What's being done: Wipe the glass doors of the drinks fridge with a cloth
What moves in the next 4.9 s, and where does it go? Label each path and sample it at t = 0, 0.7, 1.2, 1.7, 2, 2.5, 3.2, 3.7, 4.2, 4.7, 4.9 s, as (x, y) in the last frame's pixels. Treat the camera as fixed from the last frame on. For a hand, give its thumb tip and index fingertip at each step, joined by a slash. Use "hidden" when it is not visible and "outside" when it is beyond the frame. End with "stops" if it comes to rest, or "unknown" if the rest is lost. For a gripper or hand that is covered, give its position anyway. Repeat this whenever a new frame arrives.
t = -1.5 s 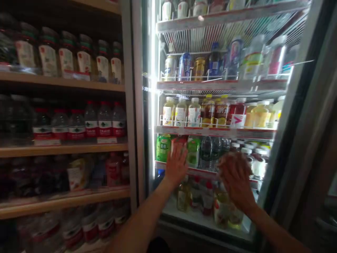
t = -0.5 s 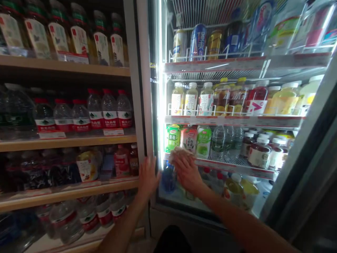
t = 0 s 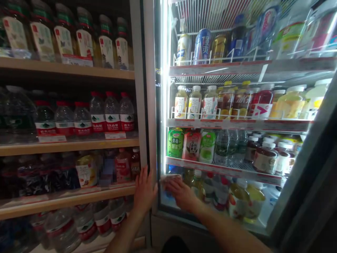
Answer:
beige cleaning cloth: (170, 181) (226, 185) (282, 151) (310, 171) outside (276, 103) (316, 64) (229, 92) (276, 38) (177, 91) (179, 75)
left hand: (153, 179)/(152, 166) (189, 175)/(190, 161) (212, 175)/(212, 160) (219, 174)/(220, 159) (215, 163)/(214, 148) (209, 128)/(204, 115) (189, 114)/(180, 102) (189, 99)/(184, 85) (177, 95)/(171, 79) (155, 101)/(147, 86) (151, 103)/(143, 87)
right hand: (170, 187)/(163, 178) (221, 190)/(215, 176) (267, 177)/(266, 163) (285, 185)/(301, 173) (297, 157)/(318, 141) (266, 125)/(267, 109) (271, 95)/(270, 79) (237, 98)/(230, 86) (231, 77)/(229, 60) (180, 103)/(172, 96) (171, 105)/(164, 97)

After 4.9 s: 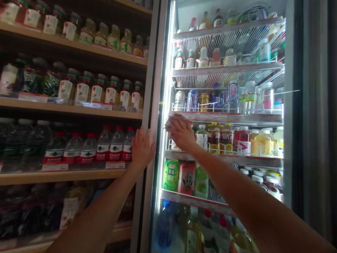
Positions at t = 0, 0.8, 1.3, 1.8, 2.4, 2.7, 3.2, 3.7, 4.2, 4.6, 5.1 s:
beige cleaning cloth: (176, 122) (246, 134) (261, 174) (255, 155) (208, 183) (195, 196) (185, 178) (171, 225) (222, 193) (257, 197) (296, 249)
left hand: (154, 142)/(149, 130) (189, 154)/(186, 142) (208, 173)/(208, 159) (202, 190)/(203, 175) (178, 197)/(178, 182) (168, 199)/(168, 183) (160, 204)/(160, 188) (152, 212)/(153, 196) (187, 221)/(189, 204) (215, 232)/(219, 213) (225, 231)/(231, 215)
right hand: (170, 144)/(164, 137) (235, 151)/(228, 141) (260, 177)/(249, 166) (243, 185)/(235, 171) (212, 204)/(202, 192) (199, 208)/(188, 197) (186, 210)/(177, 196) (172, 236)/(164, 223) (223, 231)/(214, 215) (249, 229)/(243, 213) (284, 248)/(281, 226)

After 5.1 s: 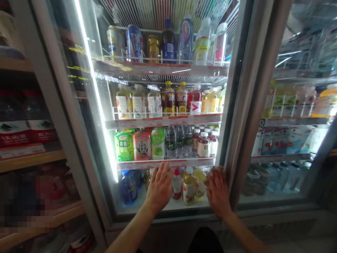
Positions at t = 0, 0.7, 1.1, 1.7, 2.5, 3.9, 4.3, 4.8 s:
beige cleaning cloth: (215, 176) (191, 166) (179, 161) (170, 147) (205, 143) (173, 129) (163, 135) (153, 111)
left hand: (168, 181)/(174, 168) (158, 171)/(161, 157) (150, 167)/(150, 154) (147, 158)/(146, 143) (151, 145)/(148, 132) (140, 136)/(137, 123) (136, 136)/(133, 123) (116, 143)/(111, 129)
right hand: (210, 177)/(209, 164) (192, 169)/(187, 160) (179, 164)/(173, 156) (171, 160)/(163, 152) (199, 144)/(195, 134) (174, 137)/(168, 128) (163, 139)/(155, 130) (144, 140)/(138, 129)

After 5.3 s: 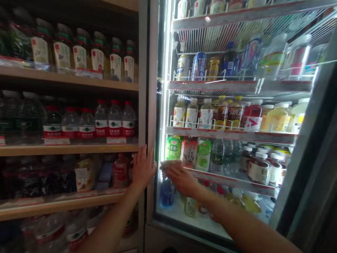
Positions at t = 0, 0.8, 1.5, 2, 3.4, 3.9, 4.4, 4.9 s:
beige cleaning cloth: (170, 167) (189, 172) (247, 170) (261, 195) (243, 202) (227, 175) (196, 175) (204, 180)
left hand: (153, 160)/(152, 147) (161, 171)/(163, 158) (192, 176)/(192, 162) (195, 175)/(194, 161) (193, 178)/(193, 164) (190, 188)/(192, 173) (187, 192)/(189, 176) (204, 189)/(201, 175)
right hand: (173, 172)/(164, 163) (191, 194)/(182, 182) (237, 196)/(231, 184) (257, 199)/(251, 187) (240, 207)/(229, 195) (224, 199)/(217, 186) (198, 190)/(190, 179) (222, 190)/(210, 183)

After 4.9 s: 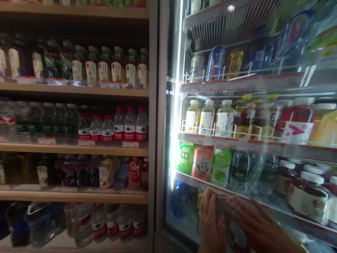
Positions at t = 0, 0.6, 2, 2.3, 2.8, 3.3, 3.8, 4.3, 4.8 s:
beige cleaning cloth: (220, 201) (199, 118) (249, 16) (183, 24) (220, 12) outside outside outside outside
left hand: (220, 213)/(216, 194) (215, 127)/(211, 121) (257, 30)/(260, 9) (205, 20)/(202, 8) unknown
right hand: (244, 220)/(228, 207) (294, 167)/(297, 148) (298, 75)/(305, 47) (299, 38)/(313, 5) outside outside outside unknown

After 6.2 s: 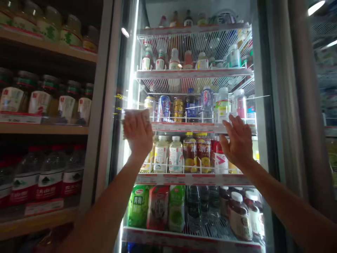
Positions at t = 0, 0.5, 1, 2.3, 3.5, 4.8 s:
beige cleaning cloth: (136, 121) (170, 137) (162, 134) (150, 150) (143, 168) (137, 189)
left hand: (157, 127)/(149, 114) (167, 144)/(165, 128) (172, 147)/(170, 132) (166, 160)/(159, 145) (157, 175)/(148, 161) (151, 193)/(142, 178)
right hand: (221, 136)/(222, 122) (222, 141)/(222, 126) (221, 154)/(221, 139) (214, 165)/(218, 148) (216, 168)/(218, 152) (201, 202)/(198, 184)

